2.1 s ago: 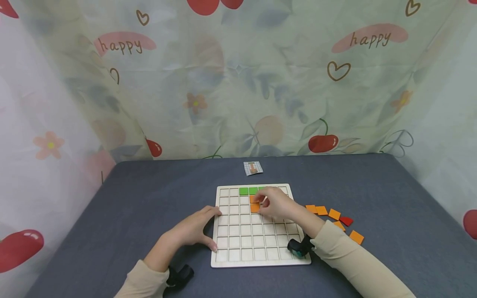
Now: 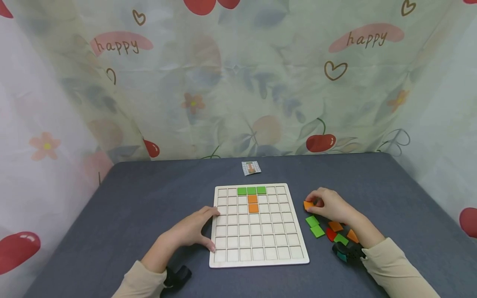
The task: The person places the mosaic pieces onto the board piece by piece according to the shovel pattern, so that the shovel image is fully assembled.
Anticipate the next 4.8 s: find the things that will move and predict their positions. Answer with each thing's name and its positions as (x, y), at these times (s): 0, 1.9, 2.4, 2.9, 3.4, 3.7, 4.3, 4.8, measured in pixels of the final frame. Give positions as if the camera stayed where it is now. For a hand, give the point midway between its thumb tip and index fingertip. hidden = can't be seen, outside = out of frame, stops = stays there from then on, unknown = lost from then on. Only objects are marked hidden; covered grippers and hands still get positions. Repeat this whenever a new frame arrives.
orange square tile: (309, 205) (284, 206) (273, 207) (262, 211) (257, 219) stops
right hand: (304, 205) (280, 206) (270, 206) (259, 211) (256, 216) (255, 216) (257, 212) (289, 202)

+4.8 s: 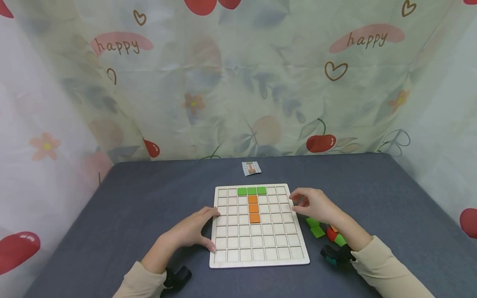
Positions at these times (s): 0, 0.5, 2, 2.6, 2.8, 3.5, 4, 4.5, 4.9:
orange square tile: (319, 210) (319, 210) (302, 210) (291, 214) (287, 216) (273, 221) (265, 225) (258, 230) (257, 230)
right hand: (289, 202) (312, 207) (298, 209) (284, 212) (281, 217) (270, 222) (261, 226) (258, 227) (257, 227)

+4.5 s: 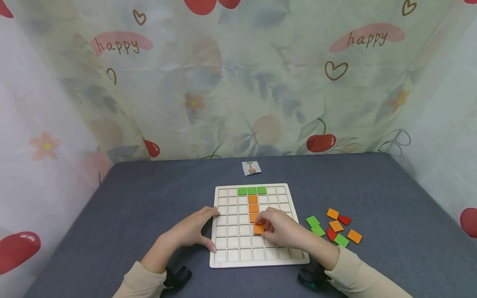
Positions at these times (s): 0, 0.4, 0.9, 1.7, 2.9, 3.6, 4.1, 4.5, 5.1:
orange square tile: (332, 214) (332, 214) (332, 214) hidden (330, 210) (308, 211) (295, 217) (289, 220) (279, 222)
right hand: (258, 227) (257, 226) (258, 223) (313, 207) (325, 210) (302, 211) (290, 216) (283, 220) (275, 222)

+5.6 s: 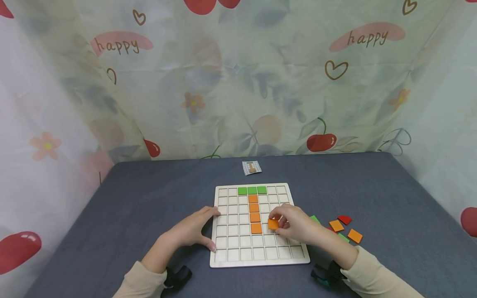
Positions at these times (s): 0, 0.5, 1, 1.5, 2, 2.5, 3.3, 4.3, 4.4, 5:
orange square tile: (336, 225) (336, 225) (336, 225) (336, 225) (336, 225) (335, 225) (327, 217) (292, 219) (291, 219) (279, 221)
right hand: (271, 223) (269, 224) (267, 224) (294, 209) (325, 220) (331, 224) (323, 217) (288, 219) (287, 219) (277, 221)

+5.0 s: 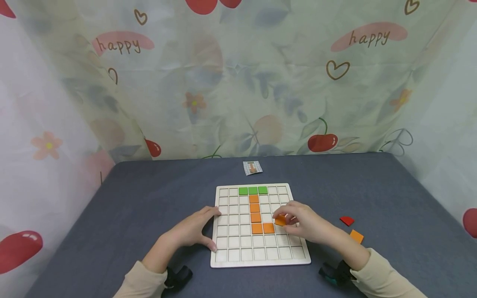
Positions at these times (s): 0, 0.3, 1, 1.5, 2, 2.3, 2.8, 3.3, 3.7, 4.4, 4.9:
orange square tile: (280, 221) (273, 222) (258, 223) (248, 226) stops
right hand: (278, 221) (270, 221) (255, 223) (247, 225) (245, 226) (245, 226) (263, 212) (298, 205) (322, 213) (346, 233) (346, 231)

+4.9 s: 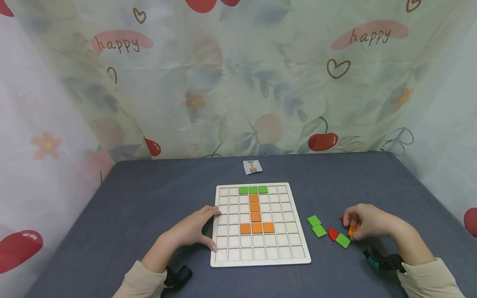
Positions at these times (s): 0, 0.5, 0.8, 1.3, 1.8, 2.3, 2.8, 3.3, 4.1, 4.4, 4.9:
orange square tile: (353, 231) (337, 218) (325, 215) (300, 223) (289, 223) (279, 226) (268, 236) (261, 240) stops
right hand: (346, 230) (328, 217) (315, 215) (293, 223) (284, 223) (277, 224) (268, 233) (261, 236) (262, 233) (283, 220) (305, 217)

